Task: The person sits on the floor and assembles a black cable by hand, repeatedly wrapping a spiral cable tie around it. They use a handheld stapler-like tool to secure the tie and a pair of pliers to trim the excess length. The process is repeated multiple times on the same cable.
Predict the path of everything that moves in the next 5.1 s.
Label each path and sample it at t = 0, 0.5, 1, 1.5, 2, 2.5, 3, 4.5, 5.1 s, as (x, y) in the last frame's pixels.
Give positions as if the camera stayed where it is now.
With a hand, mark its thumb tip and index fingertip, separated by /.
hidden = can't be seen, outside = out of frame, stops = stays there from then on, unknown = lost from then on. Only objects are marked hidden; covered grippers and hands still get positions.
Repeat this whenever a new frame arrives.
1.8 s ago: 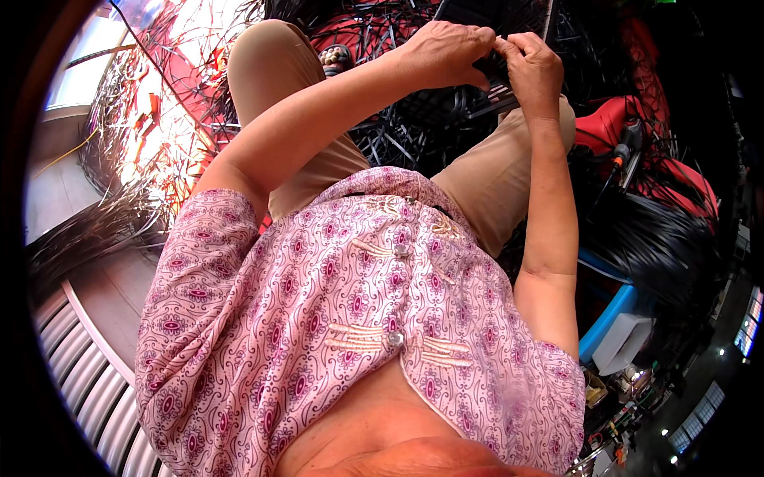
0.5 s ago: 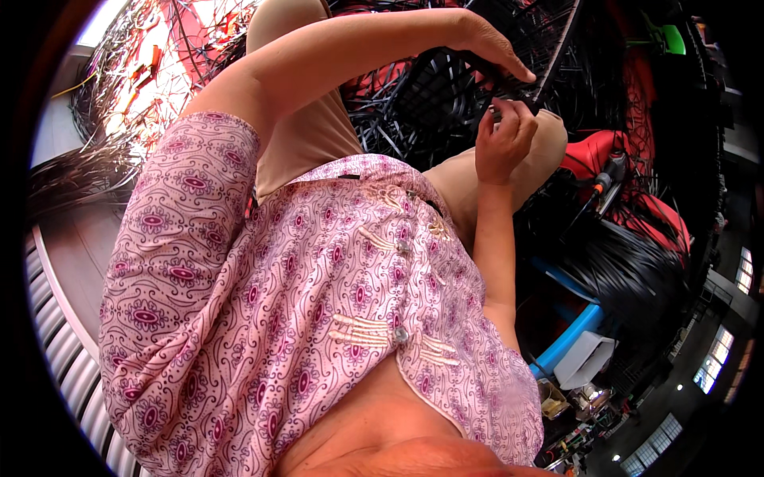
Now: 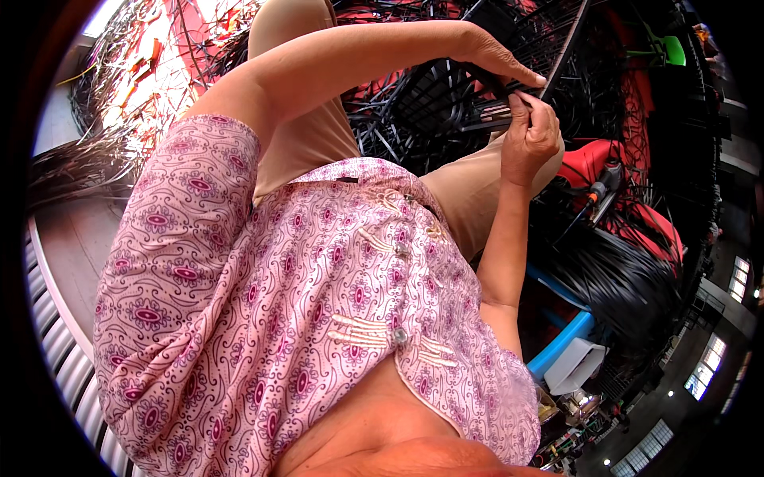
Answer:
black plastic wrapping strip: (521, 91) (523, 80) (517, 73) (530, 112) (503, 102) (502, 93) (508, 95) (491, 67) (482, 59)
left hand: (540, 86)/(494, 101) (545, 77)/(510, 99) (501, 104)/(510, 85) (499, 104)/(506, 93) (496, 98)/(499, 98) (504, 93)/(502, 97) (501, 89)/(505, 94) (488, 78)/(493, 68) (482, 72)/(486, 62)
right hand: (514, 95)/(519, 96) (516, 79)/(525, 84) (514, 75)/(516, 78) (553, 122)/(563, 116) (498, 102)/(509, 99) (498, 97)/(508, 100) (503, 94)/(517, 93) (596, 307)/(602, 310) (625, 327)/(631, 331)

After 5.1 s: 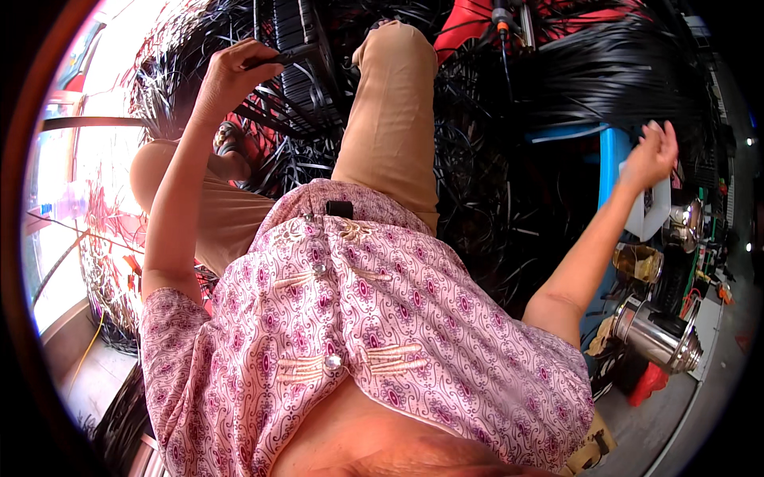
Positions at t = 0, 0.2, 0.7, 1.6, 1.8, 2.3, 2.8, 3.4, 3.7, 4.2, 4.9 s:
grey pneumatic staple gun: (506, 10) (506, 10) (535, 4) (595, 35) (371, 93) (323, 123) (317, 122) (314, 126) (314, 126) (313, 126) (312, 120)
black plastic wrapping strip: (265, 61) (264, 64) (265, 83) (263, 56) (272, 44) (282, 39) (284, 42) (283, 42) (284, 41) (286, 43) hidden
left hand: (276, 68)/(272, 58) (279, 70)/(275, 59) (270, 100)/(261, 75) (255, 71)/(250, 43) (264, 61)/(258, 37) (271, 53)/(270, 34) (271, 55)/(271, 34) (270, 53)/(273, 31) (273, 52)/(277, 29) (272, 52)/(277, 29) (197, 10)/outside
right hand: (651, 122)/(662, 120) (561, 41)/(574, 38) (532, 10)/(552, 15) (545, 62)/(554, 44) (398, 118)/(409, 52) (366, 132)/(341, 94) (369, 118)/(334, 91) (366, 119)/(332, 92) (370, 117)/(336, 91) (372, 117)/(337, 89) (368, 116)/(351, 80)

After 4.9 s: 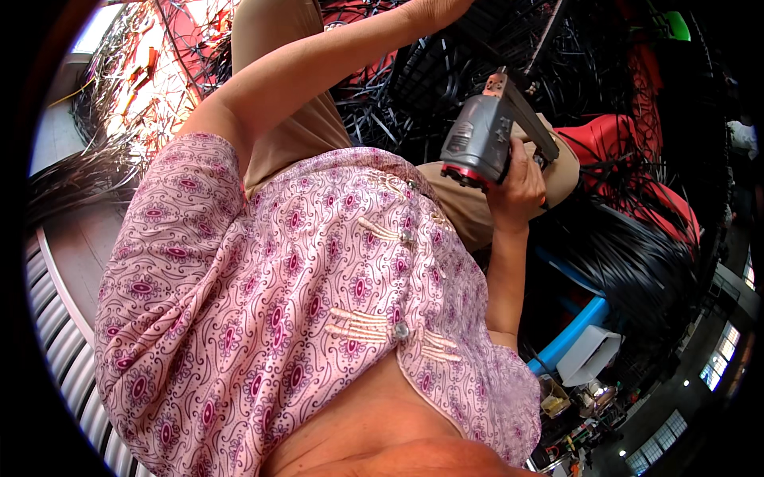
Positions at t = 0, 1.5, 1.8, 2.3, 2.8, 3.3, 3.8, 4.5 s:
grey pneumatic staple gun: (487, 135) (610, 169) stops
black plastic wrapping strip: hidden (500, 92) (509, 96) (472, 112) (470, 114) (477, 114) (497, 130) (547, 68)
left hand: outside (484, 88)/(469, 61) (516, 92)/(489, 74) (549, 73)/(496, 74) (545, 67)/(498, 70) (550, 70)/(504, 77) (547, 43)/(510, 65) (546, 41)/(512, 63)
right hand: (496, 156)/(518, 133) (485, 140)/(480, 136) (406, 127)/(411, 134) (421, 115)/(424, 113) (415, 114)/(416, 118) (430, 108)/(429, 110) (471, 137)/(469, 134) (543, 65)/(541, 70)

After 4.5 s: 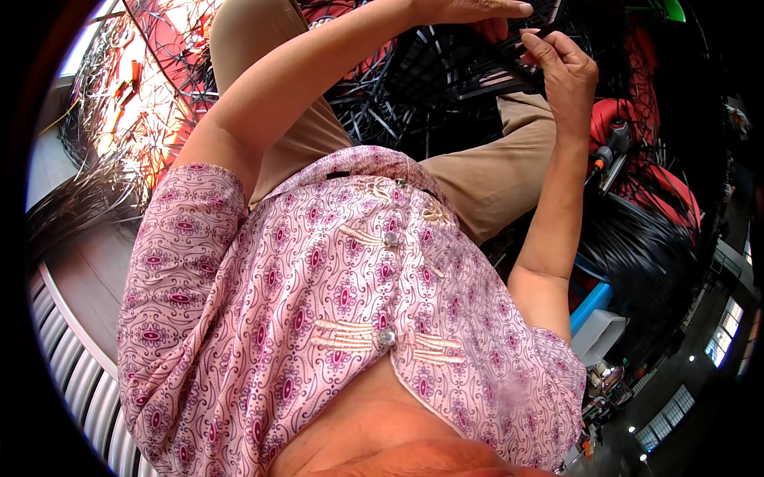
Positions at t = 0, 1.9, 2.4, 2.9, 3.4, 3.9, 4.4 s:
black plastic wrapping strip: (534, 38) (501, 50) (492, 49) (510, 56) (546, 11) (535, 11) (513, 17)
left hand: (527, 8)/(495, 38) (498, 43)/(488, 34) (494, 46)/(485, 33) (505, 50)/(499, 40) (507, 50)/(502, 41) (528, 0)/(509, 31) (509, 55)/(513, 47)

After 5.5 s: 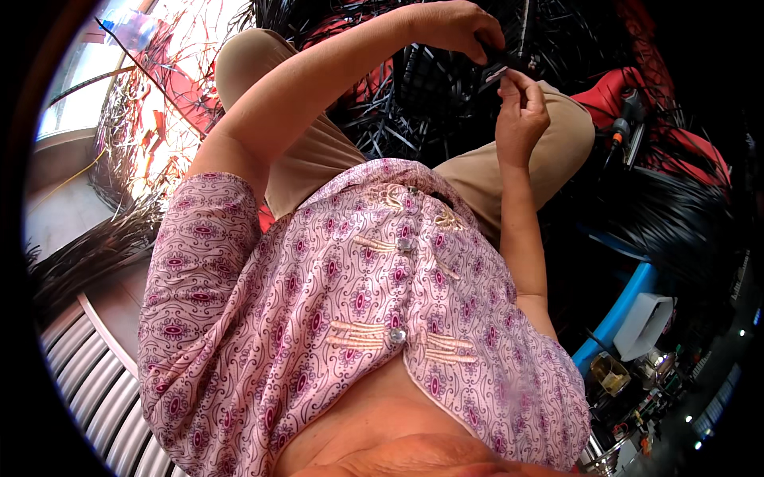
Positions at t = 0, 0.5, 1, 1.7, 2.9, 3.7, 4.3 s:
black plastic wrapping strip: (504, 63) (490, 64) (497, 22) (502, 30) (493, 49) (494, 27) (448, 23)
left hand: (480, 60)/(496, 48) (478, 60)/(494, 48) (484, 24)/(483, 36) (493, 61)/(497, 46) (490, 48)/(497, 51) (486, 57)/(478, 36) (459, 30)/(458, 28)
right hand: (509, 73)/(511, 70) (481, 88)/(475, 73) (488, 27)/(501, 26) (507, 18)/(515, 9) (484, 54)/(491, 51) (496, 31)/(502, 12) (657, 235)/(673, 247)

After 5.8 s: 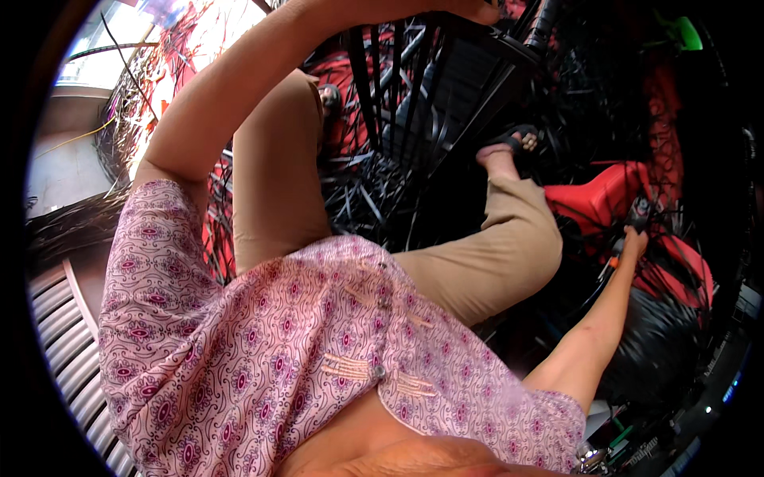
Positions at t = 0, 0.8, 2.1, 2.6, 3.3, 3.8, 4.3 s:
grey pneumatic staple gun: (637, 218) (681, 185) (615, 83) (653, 203) (615, 216) stops
black plastic wrapping strip: (495, 33) outside outside hidden hidden hidden hidden
purple-handled pliers: hidden hidden hidden hidden (584, 418) (589, 397) (624, 458)
left hand: (485, 20)/(480, 19) outside outside (495, 52)/(490, 46) (448, 127)/(454, 123) (432, 153)/(453, 144) (448, 233)/(456, 221)
right hand: (620, 216)/(629, 219) (618, 184)/(642, 186) (565, 117)/(586, 121) (639, 206)/(640, 210) (617, 236)/(637, 243) (584, 403)/(582, 408) (619, 443)/(616, 445)

